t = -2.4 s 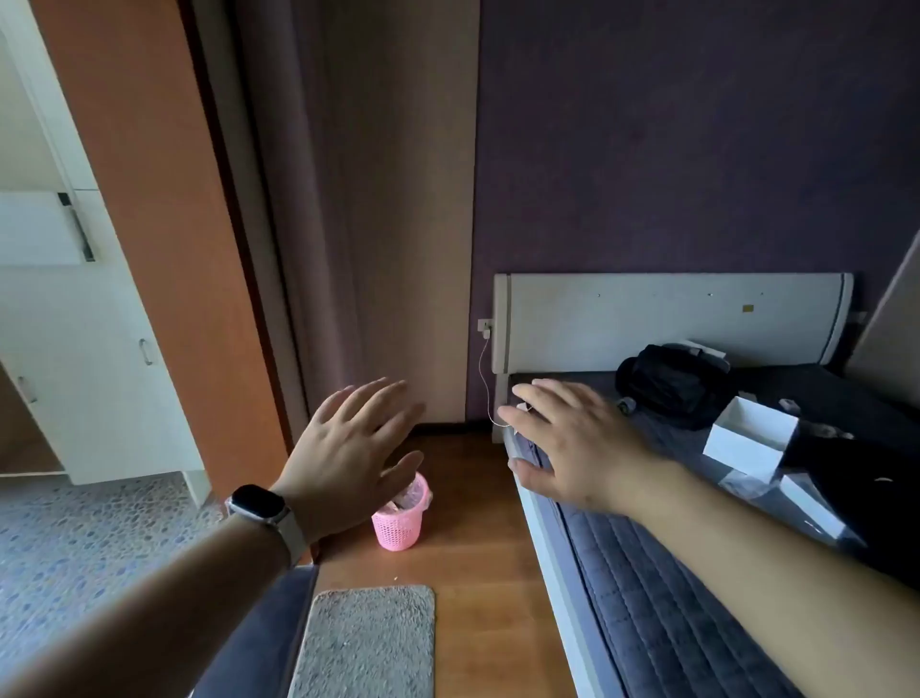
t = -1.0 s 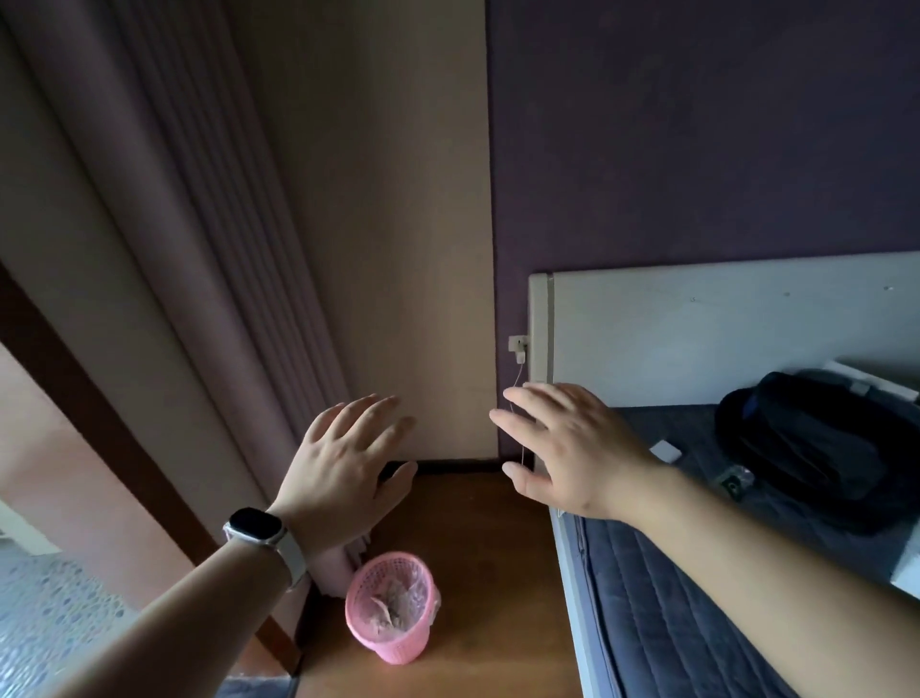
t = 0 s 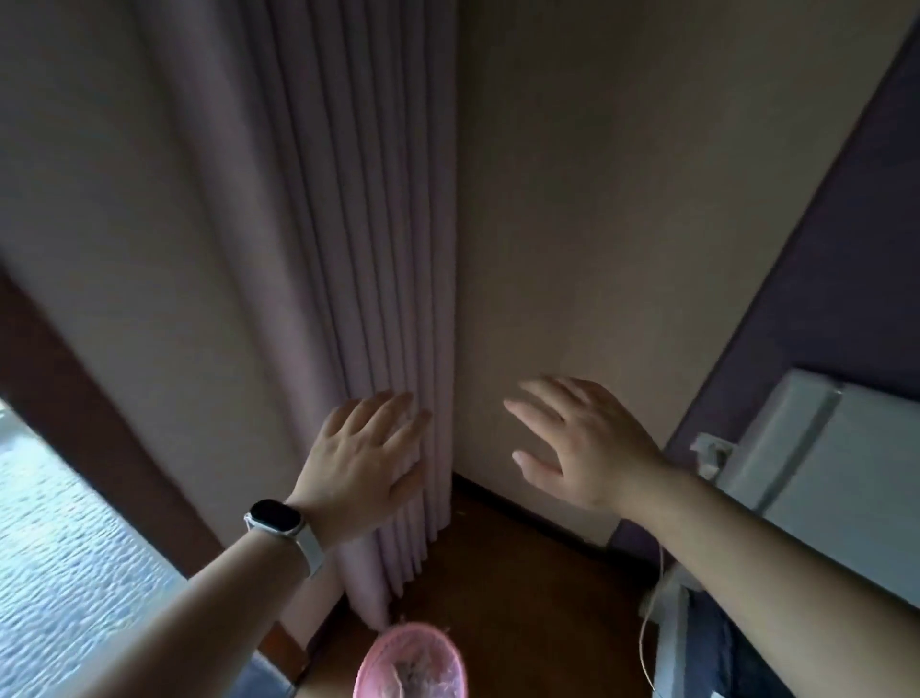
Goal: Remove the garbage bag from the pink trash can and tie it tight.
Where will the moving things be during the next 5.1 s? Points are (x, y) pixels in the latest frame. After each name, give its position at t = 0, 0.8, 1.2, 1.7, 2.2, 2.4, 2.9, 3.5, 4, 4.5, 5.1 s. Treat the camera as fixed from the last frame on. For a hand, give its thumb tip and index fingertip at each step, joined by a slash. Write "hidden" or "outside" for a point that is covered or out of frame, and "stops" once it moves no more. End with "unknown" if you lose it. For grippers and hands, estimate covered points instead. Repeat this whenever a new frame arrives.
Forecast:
pink plastic trash can: (411, 668) (411, 668) (411, 668) (411, 668) (411, 668) (411, 668) (410, 694) outside outside outside outside
translucent white garbage bag: (414, 674) (414, 674) (414, 674) (414, 674) (414, 674) (414, 674) (414, 674) outside outside stops
left hand: (421, 466)/(422, 417) (385, 522)/(360, 503) (393, 665)/(369, 652) outside outside outside outside outside outside outside outside
right hand: (517, 449)/(512, 400) (439, 489)/(411, 467) (437, 609)/(416, 592) (500, 689)/(474, 663) (497, 690)/(475, 666) (464, 671)/(450, 648) (446, 648)/(431, 632) (446, 678)/(429, 654) outside/(436, 697) (405, 682)/(395, 672) (409, 677)/(408, 676)

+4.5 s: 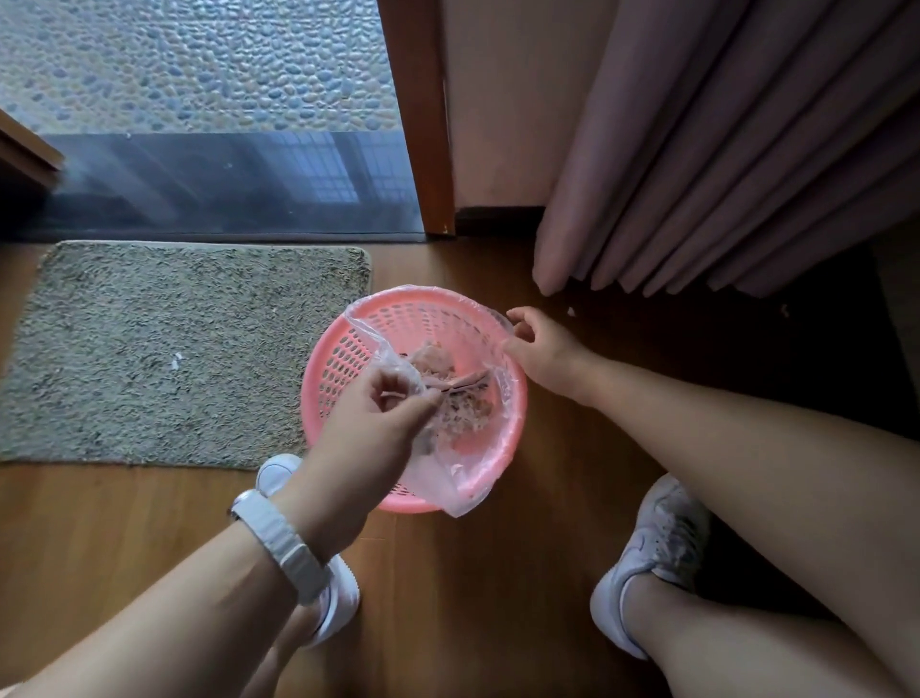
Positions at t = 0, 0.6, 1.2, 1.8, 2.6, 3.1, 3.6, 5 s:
translucent white garbage bag: (446, 399) (448, 399) (451, 397) (456, 397) (435, 397) (388, 423) (403, 394) (420, 424)
left hand: (439, 395)/(425, 396) (441, 375)/(442, 372) (441, 376)/(447, 377) (443, 371)/(448, 371) (362, 360)/(361, 381) (246, 343)/(247, 354) (301, 259)/(318, 236) (374, 270)/(382, 288)
right hand: (500, 340)/(504, 318) (510, 342)/(511, 342) (510, 337)/(518, 344) (493, 343)/(488, 327) (461, 315)/(465, 323) (379, 341)/(390, 377) (370, 273)/(397, 292) (392, 281)/(407, 286)

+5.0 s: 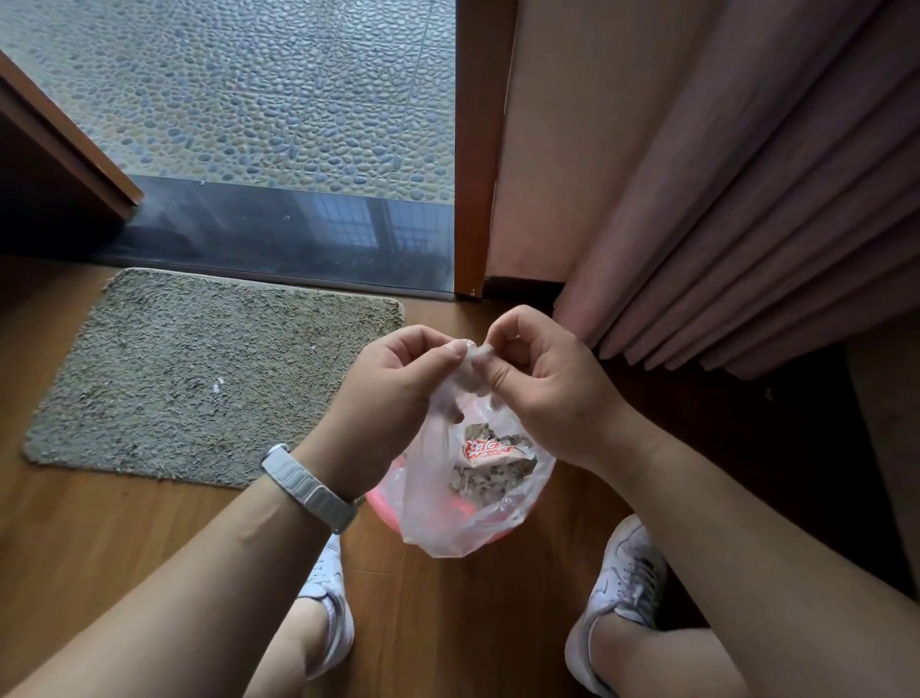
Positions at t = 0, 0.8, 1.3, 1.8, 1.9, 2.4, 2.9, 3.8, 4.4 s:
translucent white garbage bag: (469, 463) (490, 452) (485, 455) (479, 465) (474, 469) (466, 467) (468, 450) (476, 446) (464, 452)
left hand: (463, 345)/(467, 358) (494, 342)/(466, 345) (504, 389)/(480, 356) (478, 374)/(466, 369) (473, 374)/(464, 371) (466, 375)/(481, 353) (462, 366)/(474, 337) (476, 376)/(465, 362) (470, 353)/(472, 349)
right hand: (475, 354)/(487, 359) (522, 313)/(531, 323) (507, 323)/(517, 329) (490, 361)/(471, 361) (479, 380)/(457, 387) (477, 412)/(476, 412) (484, 360)/(485, 355) (510, 335)/(514, 346) (486, 362)/(488, 370)

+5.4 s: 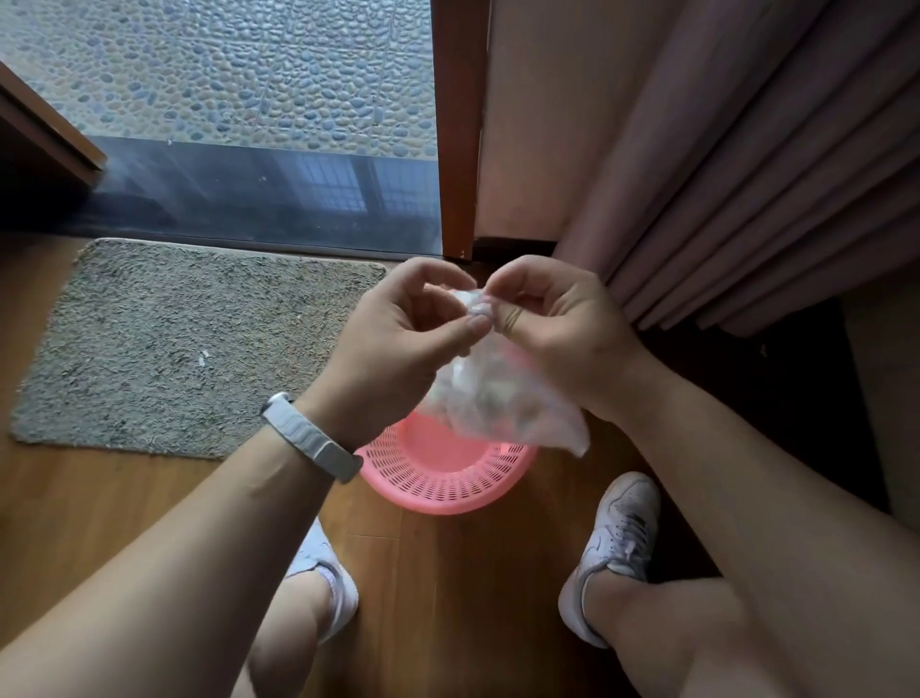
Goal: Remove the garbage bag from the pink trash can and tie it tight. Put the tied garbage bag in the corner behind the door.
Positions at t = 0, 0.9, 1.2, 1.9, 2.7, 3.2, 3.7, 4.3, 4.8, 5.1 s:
translucent white garbage bag: (496, 389) (444, 234) hidden hidden hidden hidden hidden hidden hidden hidden
left hand: (490, 322)/(480, 291) (416, 42)/(413, 45) unknown
right hand: (483, 303)/(484, 306) (374, 206)/(375, 168) outside unknown

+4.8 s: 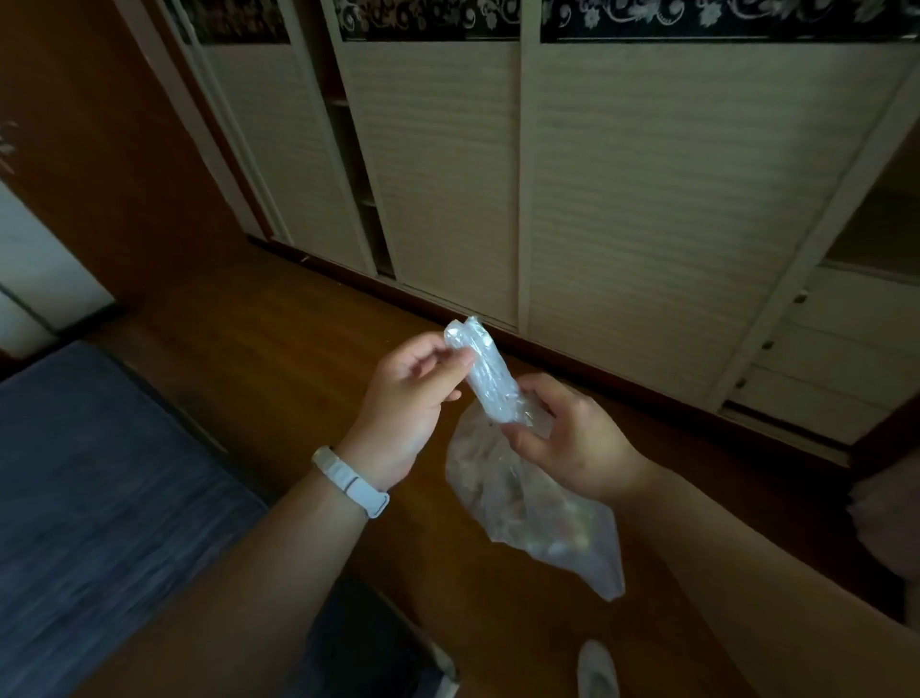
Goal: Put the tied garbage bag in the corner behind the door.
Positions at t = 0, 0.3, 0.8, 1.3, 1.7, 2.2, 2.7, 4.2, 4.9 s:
translucent white garbage bag: (528, 478) (584, 346) (487, 268) (372, 200) (334, 184) (300, 145) (243, 148) (65, 141) outside
left hand: (472, 353)/(478, 351) (526, 240)/(535, 235) (432, 194)/(440, 196) (324, 143)/(329, 140) (290, 137)/(295, 139) (259, 105)/(263, 112) (200, 115)/(204, 117) (16, 117)/(22, 119) outside
right hand: (502, 429)/(506, 383) (550, 315)/(543, 285) (460, 247)/(454, 232) (358, 188)/(356, 177) (318, 173)/(316, 166) (284, 139)/(278, 135) (229, 144)/(223, 141) (50, 140)/(46, 141) outside

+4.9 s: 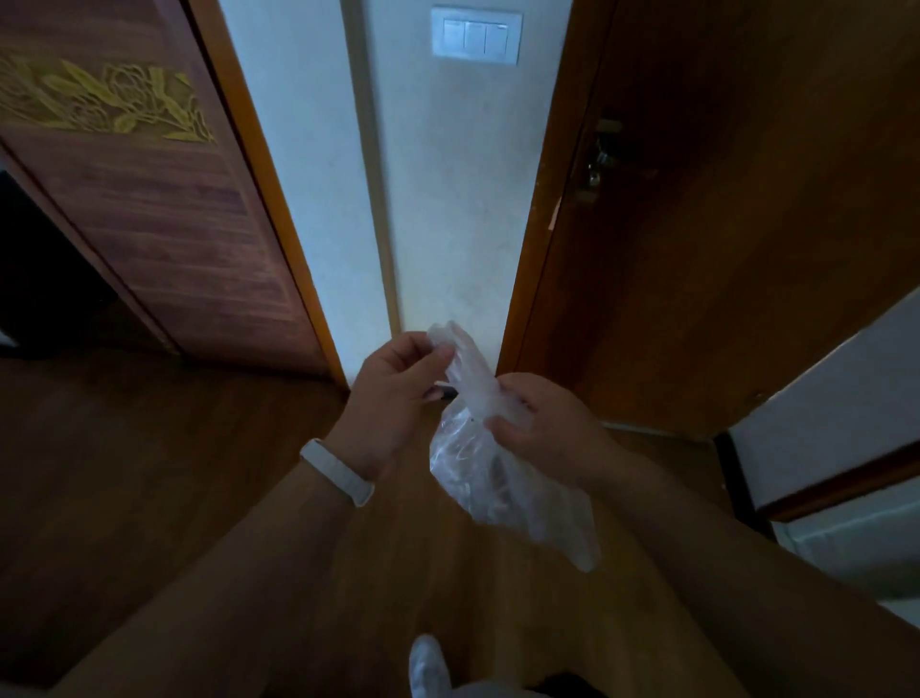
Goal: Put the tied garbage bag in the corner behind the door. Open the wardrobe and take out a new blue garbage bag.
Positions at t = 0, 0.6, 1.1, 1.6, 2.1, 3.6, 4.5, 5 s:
translucent white garbage bag: (499, 463) (460, 332) (467, 281) (446, 341) (439, 389) hidden hidden hidden
left hand: (450, 347)/(463, 352) (437, 258)/(442, 267) (449, 236)/(454, 234) (436, 314)/(437, 312) (432, 373)/(435, 370) (495, 295)/(499, 291) outside unknown
right hand: (484, 414)/(486, 379) (455, 315)/(452, 297) (462, 283)/(459, 273) (448, 345)/(448, 336) (445, 393)/(442, 383) (516, 307)/(528, 301) outside unknown

